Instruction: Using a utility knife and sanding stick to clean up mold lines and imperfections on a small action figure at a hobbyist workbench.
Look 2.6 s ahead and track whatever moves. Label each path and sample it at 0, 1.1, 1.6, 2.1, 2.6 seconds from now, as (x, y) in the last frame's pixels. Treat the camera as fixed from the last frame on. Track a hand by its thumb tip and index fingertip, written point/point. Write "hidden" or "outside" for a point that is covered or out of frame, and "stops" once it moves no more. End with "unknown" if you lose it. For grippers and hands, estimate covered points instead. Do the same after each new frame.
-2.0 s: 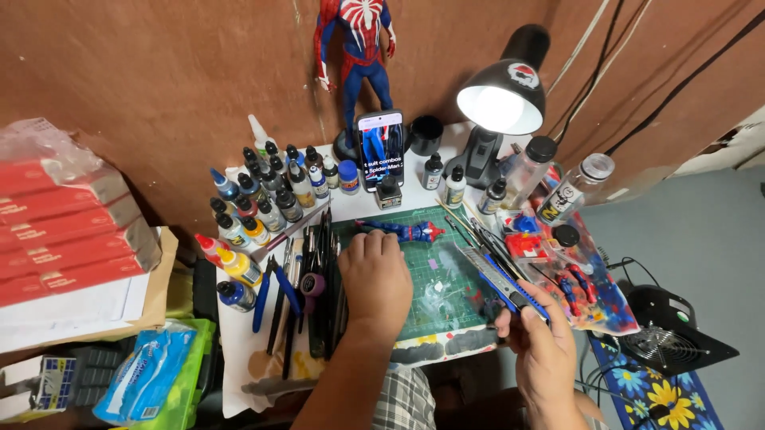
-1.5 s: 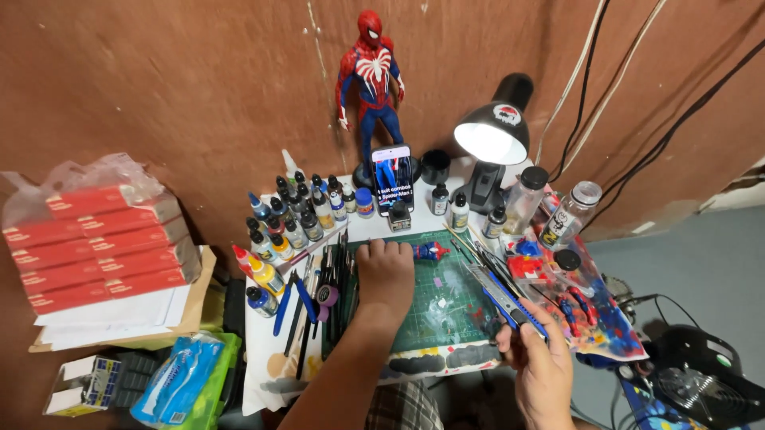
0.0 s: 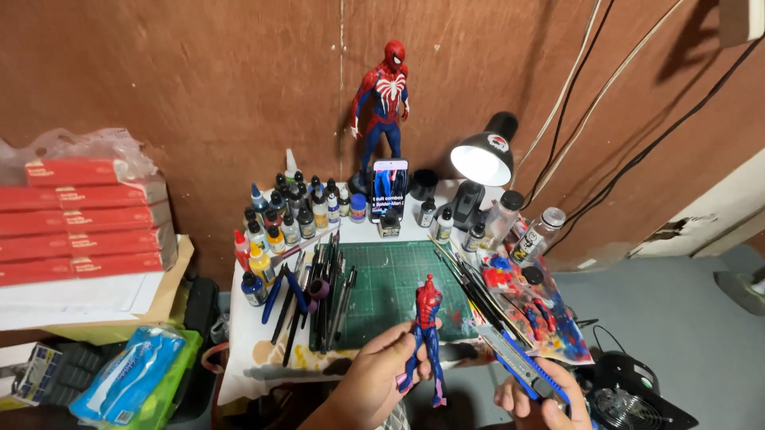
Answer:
small red and blue action figure: (426, 327) (446, 350) (453, 359) (458, 362) (459, 364)
blue utility knife: (526, 370) (504, 429) (509, 423) stops
left hand: (413, 336)/(433, 327) (450, 365)/(454, 340) (459, 371)/(465, 351) (464, 373)/(467, 352) (466, 376)/(468, 352)
right hand: (547, 402)/(538, 359) outside (548, 429)/(504, 419) (547, 425)/(500, 413) (553, 427)/(515, 406)

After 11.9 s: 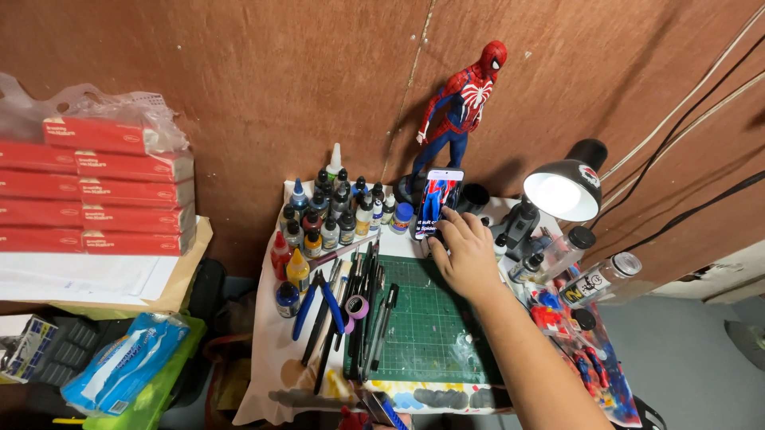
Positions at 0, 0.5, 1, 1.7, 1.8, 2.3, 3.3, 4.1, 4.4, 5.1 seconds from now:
blue utility knife: hidden hidden (466, 424) outside outside outside stops
right hand: (432, 239)/(437, 226) (470, 343)/(457, 327) outside outside outside outside outside stops

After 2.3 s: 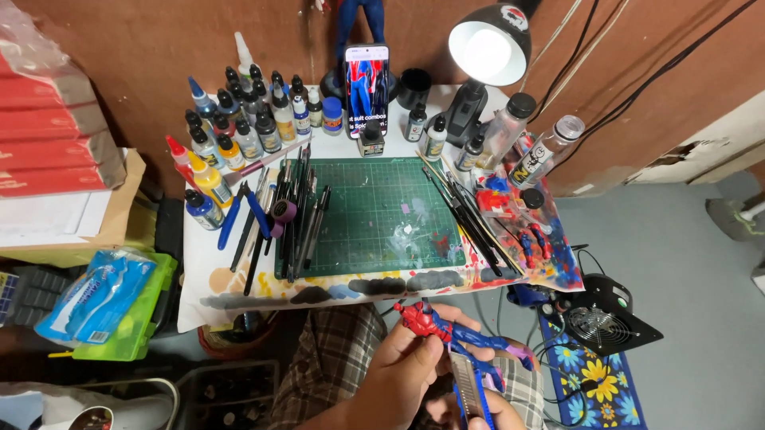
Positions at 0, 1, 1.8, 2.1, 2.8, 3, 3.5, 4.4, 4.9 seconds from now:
right hand: (472, 413)/(446, 399) (474, 401)/(469, 383) stops

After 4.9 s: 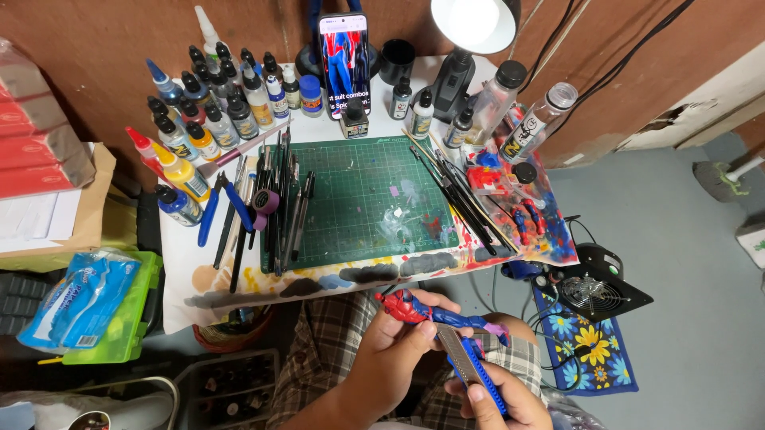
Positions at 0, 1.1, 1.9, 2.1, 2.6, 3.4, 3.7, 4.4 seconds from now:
small red and blue action figure: (432, 314) (431, 316) (429, 316) (421, 310) (400, 318) (394, 326) (375, 320) (365, 329)
blue utility knife: (471, 371) (472, 374) (469, 373) (468, 372) (491, 357) (473, 363) (483, 321) (435, 199)
left hand: (432, 323)/(448, 310) (432, 324)/(451, 312) (429, 321)/(449, 313) (421, 316)/(440, 306) (411, 320)/(426, 323) (410, 326)/(408, 339) (390, 319)/(395, 330) (375, 331)/(397, 313)
right hand: (473, 382)/(466, 363) (471, 383)/(465, 364) (470, 384)/(463, 364) (469, 385)/(463, 370) (491, 373)/(479, 358) (473, 377)/(466, 366) (484, 338)/(474, 330) (439, 229)/(434, 237)

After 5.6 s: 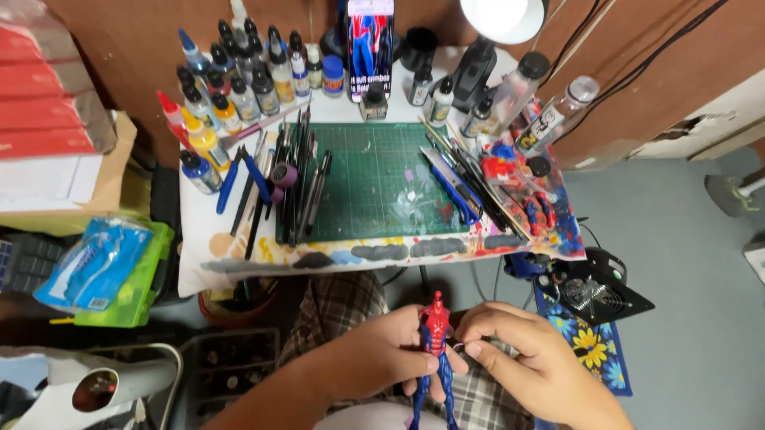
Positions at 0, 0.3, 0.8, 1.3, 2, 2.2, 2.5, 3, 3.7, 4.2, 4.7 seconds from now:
small red and blue action figure: (435, 348) (433, 362) (434, 384) (435, 388) stops
left hand: (433, 365)/(455, 339) (436, 367)/(441, 370) (431, 381)/(447, 388) (437, 385)/(447, 392) (437, 394)/(445, 401) (437, 393)/(446, 397) (436, 393)/(451, 395) (436, 394)/(445, 400) (437, 396)/(448, 402) (435, 398)/(444, 402) (433, 407)/(444, 403)
right hand: (471, 342)/(465, 347) (454, 354)/(453, 365) (460, 378)/(452, 386) (457, 385)/(449, 395) (456, 388)/(456, 400) stops

